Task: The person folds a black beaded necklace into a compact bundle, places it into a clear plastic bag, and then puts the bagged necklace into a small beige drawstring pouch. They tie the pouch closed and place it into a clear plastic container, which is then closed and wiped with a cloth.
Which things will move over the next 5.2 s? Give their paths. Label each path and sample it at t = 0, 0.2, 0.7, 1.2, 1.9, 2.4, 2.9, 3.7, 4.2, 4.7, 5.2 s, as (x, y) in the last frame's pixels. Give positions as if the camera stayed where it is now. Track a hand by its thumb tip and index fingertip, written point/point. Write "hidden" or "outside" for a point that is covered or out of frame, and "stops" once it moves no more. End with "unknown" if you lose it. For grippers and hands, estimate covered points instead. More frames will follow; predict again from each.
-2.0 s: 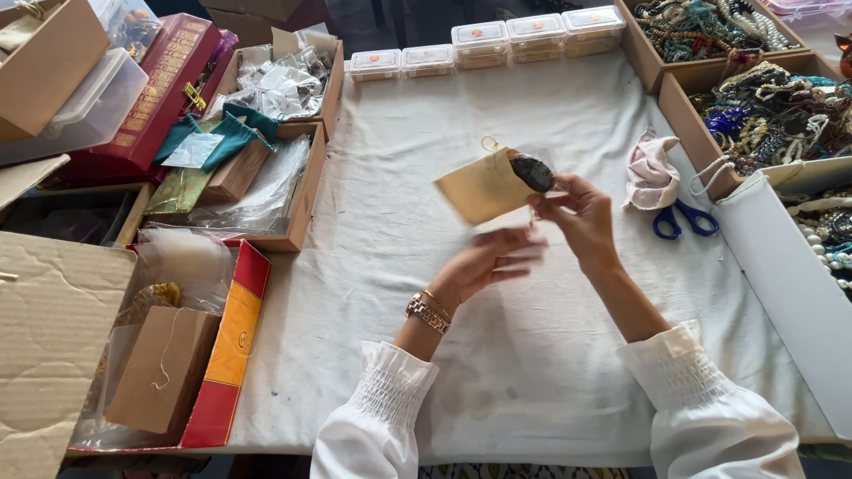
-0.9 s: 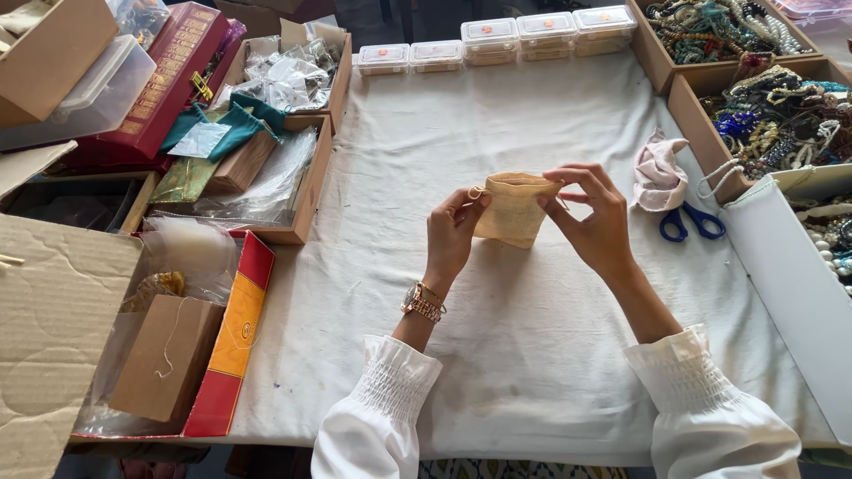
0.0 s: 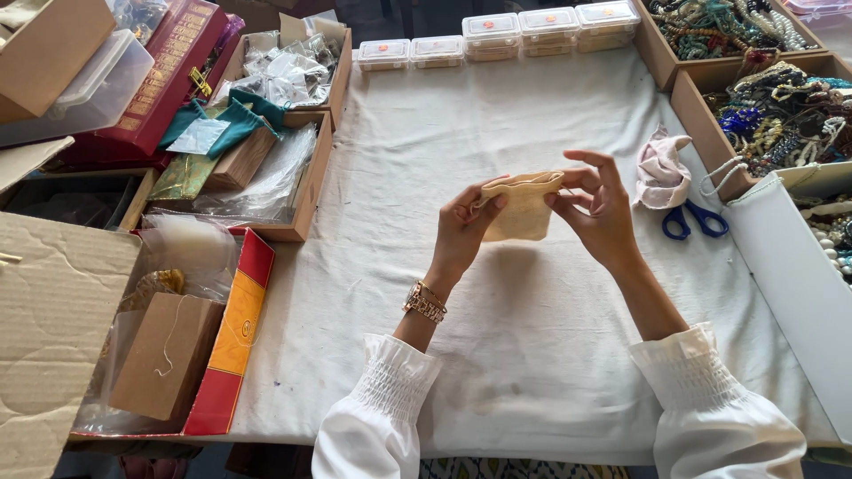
beige drawstring pouch: (518, 209) (521, 207) (531, 210) (543, 204) (531, 217) (531, 220) (527, 215) (527, 234) (515, 227) (499, 211) (384, 188)
left hand: (505, 201)/(508, 181) (499, 197)/(504, 178) (499, 200)/(494, 166) (504, 212)/(503, 176) (502, 209)/(505, 197) (506, 208)/(509, 195) (507, 211)/(503, 196) (505, 208)/(504, 198) (517, 231)/(511, 207) (500, 223)/(497, 194) (396, 210)/(396, 173)
right hand: (544, 200)/(563, 155) (543, 197)/(558, 157) (561, 190)/(566, 185) (573, 191)/(579, 186) (556, 197)/(557, 176) (541, 211)/(551, 194) (551, 208)/(548, 183) (552, 219)/(545, 213) (551, 208)/(537, 181) (531, 223)/(532, 189) (529, 216)/(524, 200)

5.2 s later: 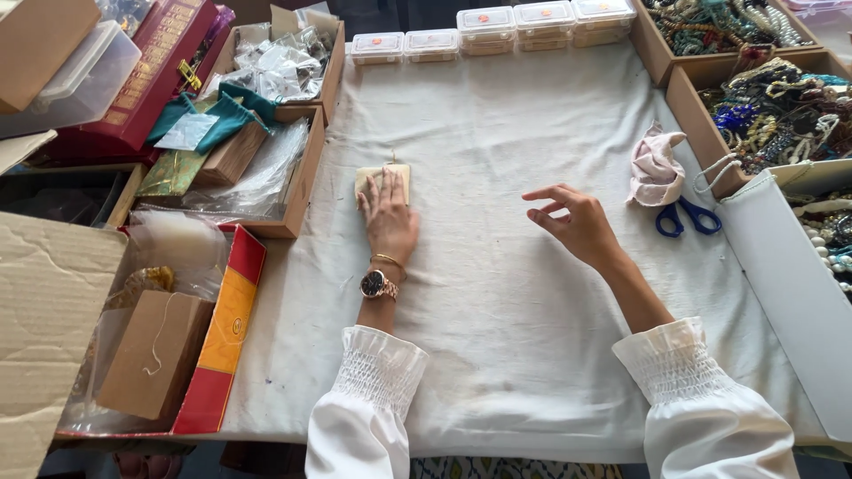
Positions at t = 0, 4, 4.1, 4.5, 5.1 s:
pale pink cloth: (655, 169) (577, 168) (573, 166) (604, 205) (592, 197)
clear plastic container with hinged lid: hidden hidden hidden (553, 214) (538, 184)
right hand: (527, 214)/(523, 197) (559, 208)/(556, 188) (561, 207)/(555, 191) (589, 183)/(571, 177) (574, 174)/(575, 173)

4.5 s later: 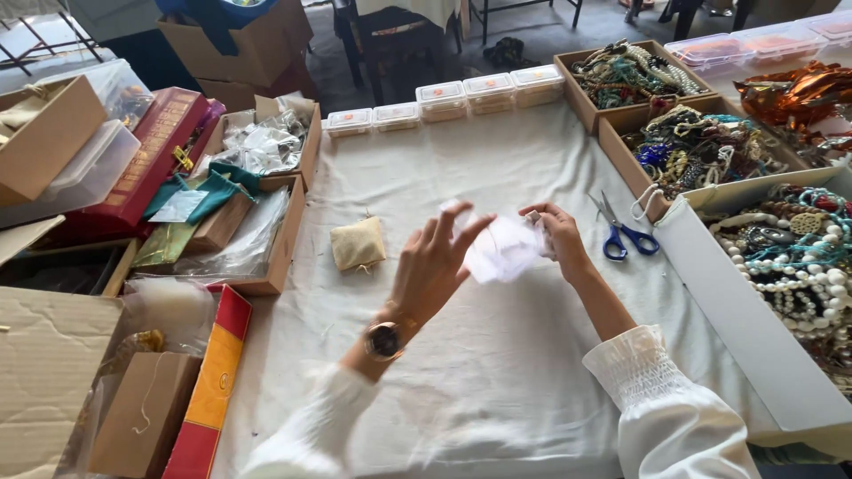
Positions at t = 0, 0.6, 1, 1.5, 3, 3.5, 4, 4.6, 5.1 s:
pale pink cloth: (543, 236) (533, 233) (539, 229) (504, 246) (494, 249) (480, 250) (486, 242) (483, 248) (490, 239)
clear plastic container with hinged lid: (499, 247) (490, 223) (490, 241) (480, 233) (484, 228) stops
left hand: (465, 266)/(491, 215) (507, 268)/(491, 240) (497, 272)/(470, 226) (503, 286)/(461, 229) (489, 274)/(448, 234) stops
right hand: (538, 219)/(523, 215) (521, 212)/(523, 212) (522, 220)/(546, 213) (487, 257)/(495, 255) (490, 269)/(504, 248) (475, 278)/(486, 236) (476, 281)/(485, 252) (471, 281)/(487, 249) (478, 280)/(489, 240)

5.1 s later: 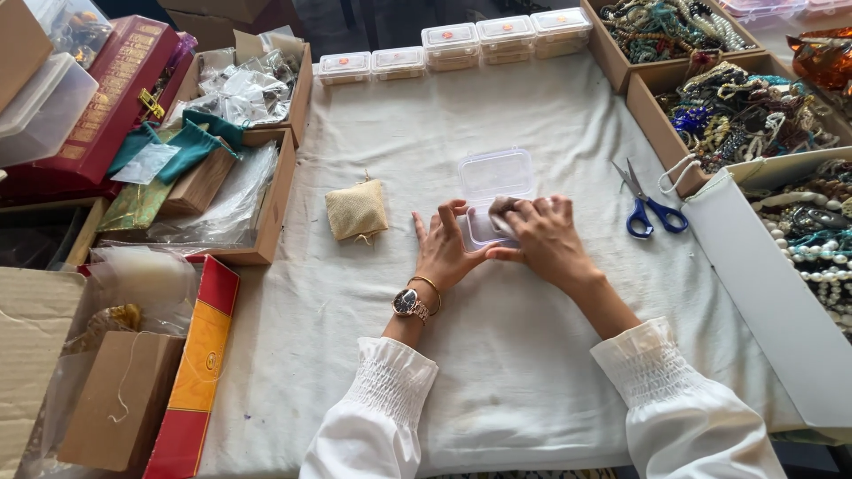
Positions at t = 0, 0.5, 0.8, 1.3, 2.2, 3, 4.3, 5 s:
pale pink cloth: (505, 213) (510, 228) (495, 224) (517, 227) (504, 229) (498, 220) (498, 227) (485, 216)
right hand: (489, 258)/(502, 214) (495, 247)/(512, 226) (474, 272)/(482, 231) (481, 251)/(510, 229) (485, 262)/(504, 217) (469, 266)/(481, 230) (479, 253)/(501, 229) (472, 267)/(482, 226)

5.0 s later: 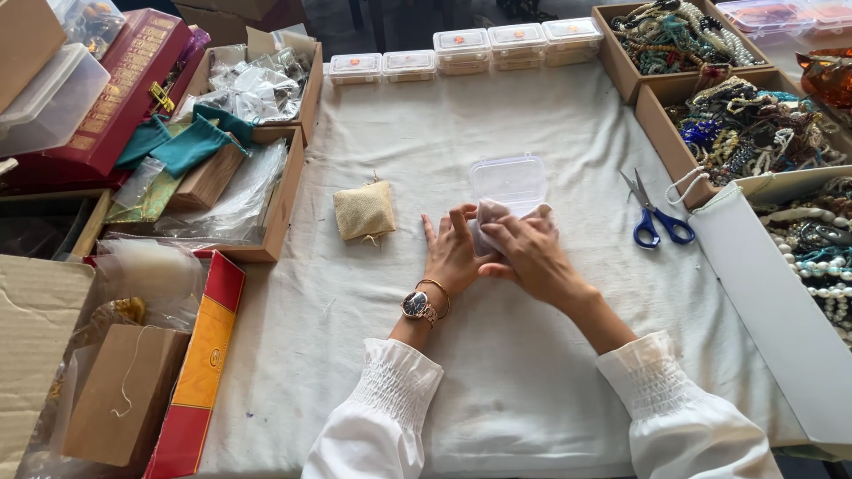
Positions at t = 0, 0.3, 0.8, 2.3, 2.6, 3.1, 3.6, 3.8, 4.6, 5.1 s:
pale pink cloth: (495, 221) (524, 213) (507, 238) (507, 229) (503, 226) (508, 223) (521, 227) (514, 237) (514, 223) (544, 213)
right hand: (481, 271)/(491, 230) (499, 260)/(517, 224) (490, 262)/(511, 227) (513, 230)/(521, 213) (483, 264)/(488, 235) (491, 262)/(500, 236) (499, 256)/(526, 223) (492, 262)/(520, 229) (482, 256)/(490, 227) (518, 233)/(544, 220)

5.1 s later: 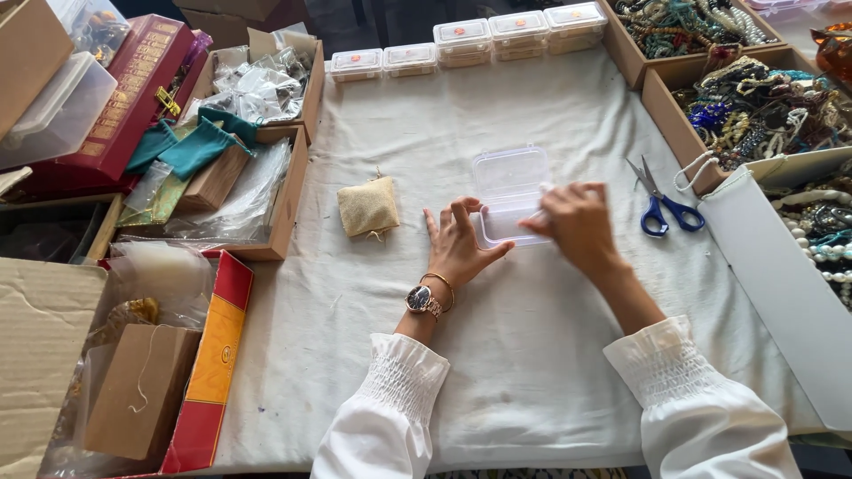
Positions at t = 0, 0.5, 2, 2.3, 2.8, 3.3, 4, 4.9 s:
beige drawstring pouch: (369, 208) (369, 208) (453, 191) (491, 200) (505, 218) (504, 213) (499, 202) (544, 181)
pale pink cloth: (547, 202) (634, 185) (626, 185) stops
left hand: (513, 247)/(472, 203) (515, 249)/(473, 197) (421, 192)/(409, 175) (455, 194)/(459, 175) (478, 210)/(493, 191) (501, 217)/(488, 193) (497, 212)/(482, 185) (491, 235)/(482, 186)
right hand: (522, 223)/(548, 210) (542, 203)/(564, 168) (506, 223)/(514, 189) (526, 200)/(521, 177) (524, 205)/(515, 198) (519, 209)/(520, 197) (517, 208)/(518, 193) (558, 185)/(565, 177)

